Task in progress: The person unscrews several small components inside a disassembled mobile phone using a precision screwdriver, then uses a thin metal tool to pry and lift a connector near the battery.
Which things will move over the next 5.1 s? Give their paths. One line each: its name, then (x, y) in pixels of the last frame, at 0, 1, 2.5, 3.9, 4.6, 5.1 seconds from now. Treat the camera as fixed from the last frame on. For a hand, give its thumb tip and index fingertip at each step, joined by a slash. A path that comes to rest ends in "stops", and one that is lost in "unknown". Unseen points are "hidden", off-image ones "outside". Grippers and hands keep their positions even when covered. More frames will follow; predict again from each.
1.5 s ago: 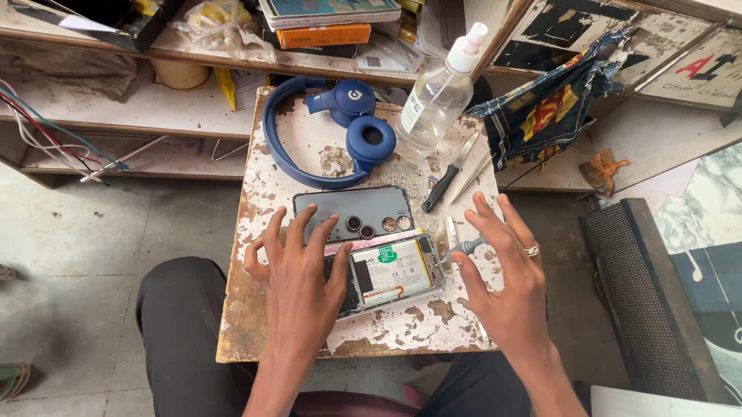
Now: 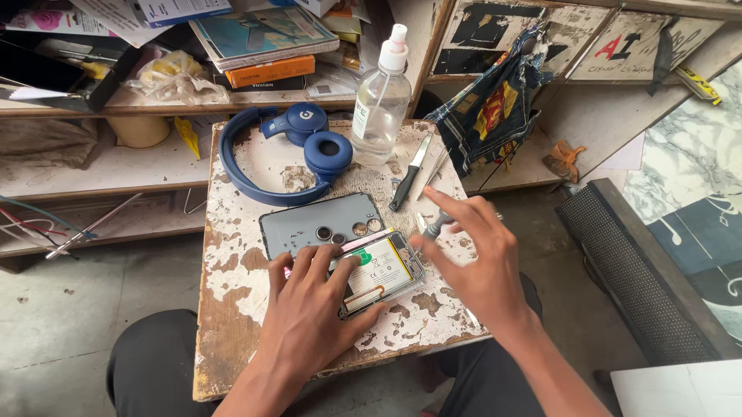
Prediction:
grey-blue precision screwdriver: (434, 229) (427, 233) (442, 223) (445, 229) (439, 242) (450, 226)
left hand: (381, 314)/(352, 257) (380, 308)/(348, 258) (380, 297)/(356, 252) (373, 294)/(361, 283) (360, 281)/(356, 273) (300, 240)/(294, 223)
right hand: (421, 235)/(427, 187) (425, 242)/(420, 191) (429, 231)/(437, 185) (435, 235)/(443, 196) (434, 241)/(450, 202) (443, 230)/(451, 192)

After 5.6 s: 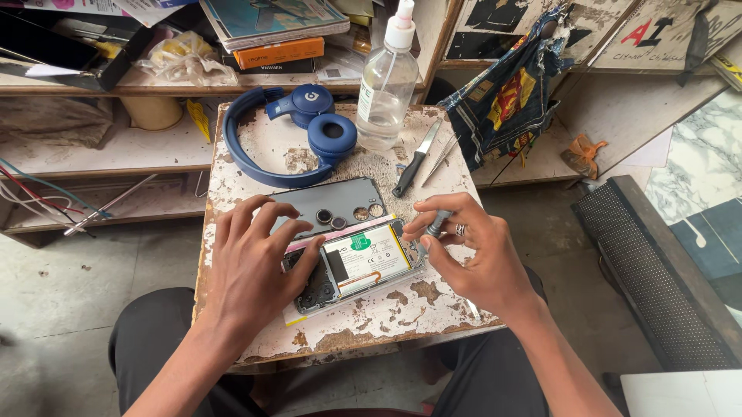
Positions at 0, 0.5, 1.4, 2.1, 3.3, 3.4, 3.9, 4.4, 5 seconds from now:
grey-blue precision screwdriver: (434, 229) (429, 257) (431, 247) (440, 242) (437, 247) (430, 249) (449, 247) (462, 246) (453, 252)
left hand: (318, 245)/(306, 230) (321, 248)/(309, 236) (322, 249)/(313, 238) (321, 250)/(313, 238) (353, 276)/(343, 253) (370, 292)/(363, 259) (304, 231)/(306, 220) (345, 299)/(324, 221) (343, 308)/(333, 233)
right hand: (425, 239)/(420, 208) (413, 265)/(418, 231) (449, 254)/(424, 219) (468, 248)/(442, 212) (441, 253)/(458, 222) (437, 256)/(452, 223) (456, 250)/(470, 220) (467, 254)/(480, 229) (457, 261)/(465, 237)

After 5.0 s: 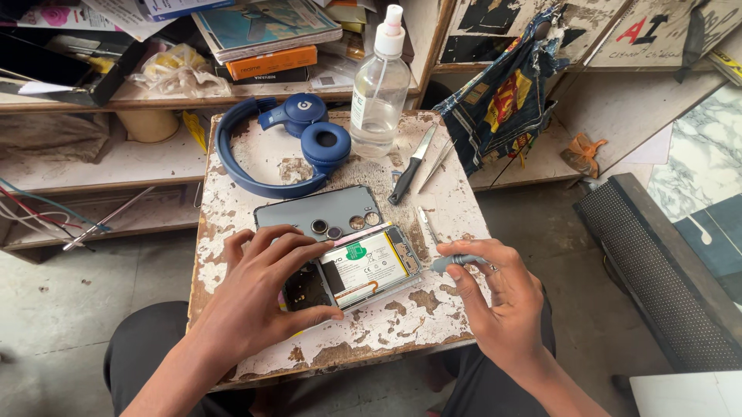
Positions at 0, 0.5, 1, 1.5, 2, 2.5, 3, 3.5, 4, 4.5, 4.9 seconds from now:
grey-blue precision screwdriver: (449, 262) (440, 260) (439, 246) (434, 247) (444, 241) (437, 247) (442, 256) (436, 270) (436, 267) (472, 242) (454, 247)
left hand: (340, 321)/(329, 244) (339, 322)/(329, 248) (337, 319)/(328, 257) (336, 321)/(325, 261) (337, 322)/(328, 262) (339, 318)/(328, 267) (330, 291)/(325, 264) (307, 290)/(330, 274) (289, 247)/(301, 219) (342, 333)/(302, 227) (342, 331)/(306, 223)
right hand: (453, 271)/(461, 246) (432, 266)/(438, 230) (430, 260)/(429, 212) (459, 255)/(430, 205) (442, 249)/(440, 206) (467, 256)/(439, 207) (439, 257)/(452, 223) (438, 269)/(452, 238) (441, 269)/(452, 246) (463, 235)/(490, 177) (438, 249)/(440, 220)

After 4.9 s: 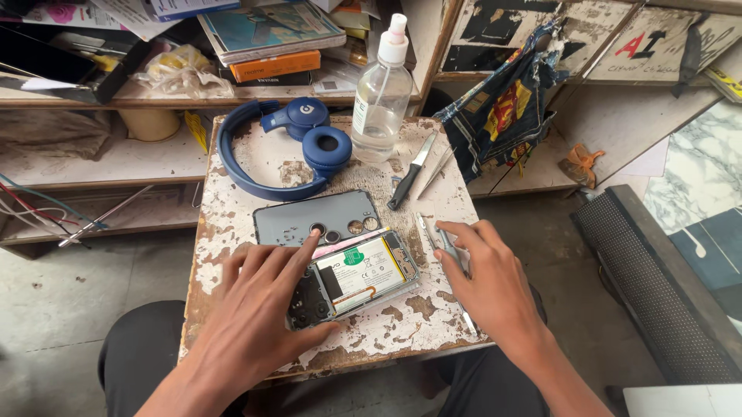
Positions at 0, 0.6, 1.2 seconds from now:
opened phone with exposed battery: (350, 279) (353, 274) (347, 253)
left hand: (343, 331)/(310, 224) (340, 326)/(309, 208) (327, 308)/(273, 216)
right hand: (439, 253)/(441, 224) (434, 253)/(445, 251) (453, 237)/(443, 244)

